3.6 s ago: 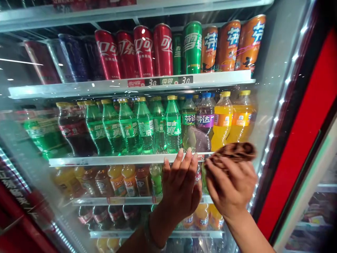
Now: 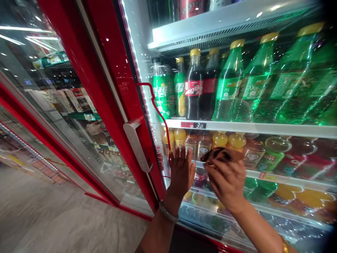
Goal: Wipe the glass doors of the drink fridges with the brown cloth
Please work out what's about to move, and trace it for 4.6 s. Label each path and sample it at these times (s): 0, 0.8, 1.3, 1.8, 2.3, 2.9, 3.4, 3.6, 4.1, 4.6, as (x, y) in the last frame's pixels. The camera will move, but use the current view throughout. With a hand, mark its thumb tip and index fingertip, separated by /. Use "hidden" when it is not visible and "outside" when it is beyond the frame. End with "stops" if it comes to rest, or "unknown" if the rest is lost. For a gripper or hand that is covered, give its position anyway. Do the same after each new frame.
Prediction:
brown cloth: (222, 157) (247, 147) (260, 150) (273, 161) (299, 168) outside outside outside outside outside
left hand: (190, 163)/(189, 150) (197, 170)/(198, 157) (216, 167)/(221, 156) (239, 173)/(247, 159) (258, 172)/(277, 159) (302, 178)/(335, 163) outside outside outside outside
right hand: (210, 171)/(207, 166) (232, 164)/(227, 159) (248, 165)/(243, 161) (263, 173)/(257, 169) (289, 181)/(279, 177) outside outside outside outside outside

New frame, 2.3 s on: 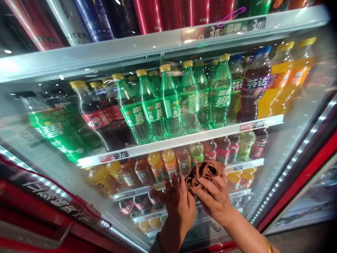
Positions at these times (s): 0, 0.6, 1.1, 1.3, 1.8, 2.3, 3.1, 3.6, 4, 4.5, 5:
brown cloth: (204, 174) (239, 161) (273, 157) (301, 157) (303, 161) (298, 160) (277, 184) (258, 189) (261, 194) (261, 196) (257, 196)
left hand: (182, 189)/(182, 178) (209, 181)/(213, 168) (254, 185)/(254, 170) (261, 183)/(260, 168) (254, 186)/(255, 174) (251, 189)/(251, 176) (235, 201)/(236, 186) (232, 202)/(236, 187) (232, 203)/(233, 189) (230, 204)/(233, 196) (228, 209)/(232, 202)
right hand: (200, 190)/(192, 190) (233, 174)/(230, 178) (262, 170)/(264, 171) (274, 169)/(286, 165) (276, 174)/(291, 167) (272, 174)/(287, 170) (256, 193)/(257, 187) (240, 199)/(238, 193) (245, 201)/(246, 190) (244, 204)/(242, 203) (240, 204)/(245, 206)

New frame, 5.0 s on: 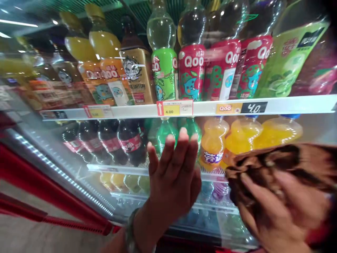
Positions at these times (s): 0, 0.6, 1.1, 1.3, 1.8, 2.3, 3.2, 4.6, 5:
brown cloth: (282, 172) (232, 158) (206, 157) (142, 163) (119, 168) (92, 152) (75, 166) (89, 199) (93, 193)
left hand: (192, 171)/(195, 144) (172, 166)/(171, 143) (159, 172)/(159, 149) (141, 166)/(134, 145) (128, 172)/(129, 154) (105, 176)/(101, 156) (86, 184)/(84, 163) (81, 187)/(72, 172) (96, 194)/(94, 179)
right hand: (232, 185)/(240, 185) (224, 194)/(204, 184) (192, 185)/(174, 173) (153, 190)/(129, 187) (130, 195)/(113, 191) (103, 191)/(85, 183) (94, 185)/(69, 180) (96, 211)/(85, 209) (97, 211)/(86, 209)

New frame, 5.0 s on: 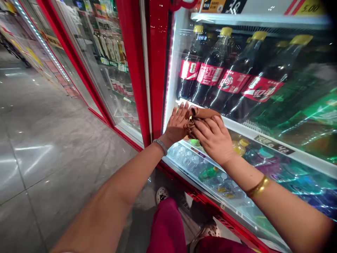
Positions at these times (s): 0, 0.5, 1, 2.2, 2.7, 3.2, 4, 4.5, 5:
brown cloth: (201, 118) (213, 131) (252, 148) (311, 191) outside outside hidden hidden hidden
left hand: (189, 123)/(192, 108) (198, 138)/(198, 122) (213, 152)/(213, 138) (263, 182)/(263, 168) (334, 233)/outside outside unknown
right hand: (199, 135)/(191, 129) (209, 145)/(203, 138) (241, 160)/(235, 152) (305, 200)/(290, 188) outside outside outside unknown

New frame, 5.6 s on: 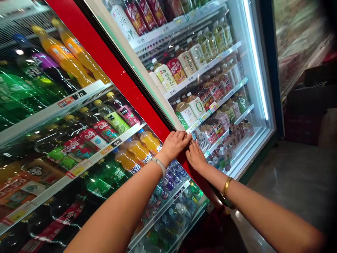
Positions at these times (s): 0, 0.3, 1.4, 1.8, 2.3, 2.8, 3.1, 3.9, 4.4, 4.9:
brown cloth: (184, 136) (165, 115) (138, 74) outside outside outside outside outside outside outside
left hand: (185, 140)/(190, 135) (166, 125)/(169, 115) (145, 86)/(142, 65) (94, 7)/outside outside outside outside outside outside outside
right hand: (188, 148)/(186, 135) (173, 128)/(169, 114) (137, 90)/(129, 66) outside outside outside outside outside outside outside

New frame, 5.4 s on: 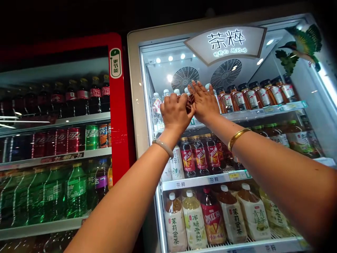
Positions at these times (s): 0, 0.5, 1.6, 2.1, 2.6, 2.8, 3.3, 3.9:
brown cloth: (188, 103) (192, 95) (214, 91) (223, 89) (216, 98) (232, 86) (236, 87) (224, 97)
left hand: (191, 105)/(186, 99) (197, 97)/(193, 91) (213, 92)/(208, 85) (221, 92)/(217, 81) unknown
right hand: (191, 100)/(187, 87) (212, 95)/(207, 83) (218, 93)/(216, 81) (231, 92)/(228, 72) (215, 99)/(208, 87) (227, 91)/(224, 84) (232, 90)/(231, 85) (221, 97)/(219, 89)

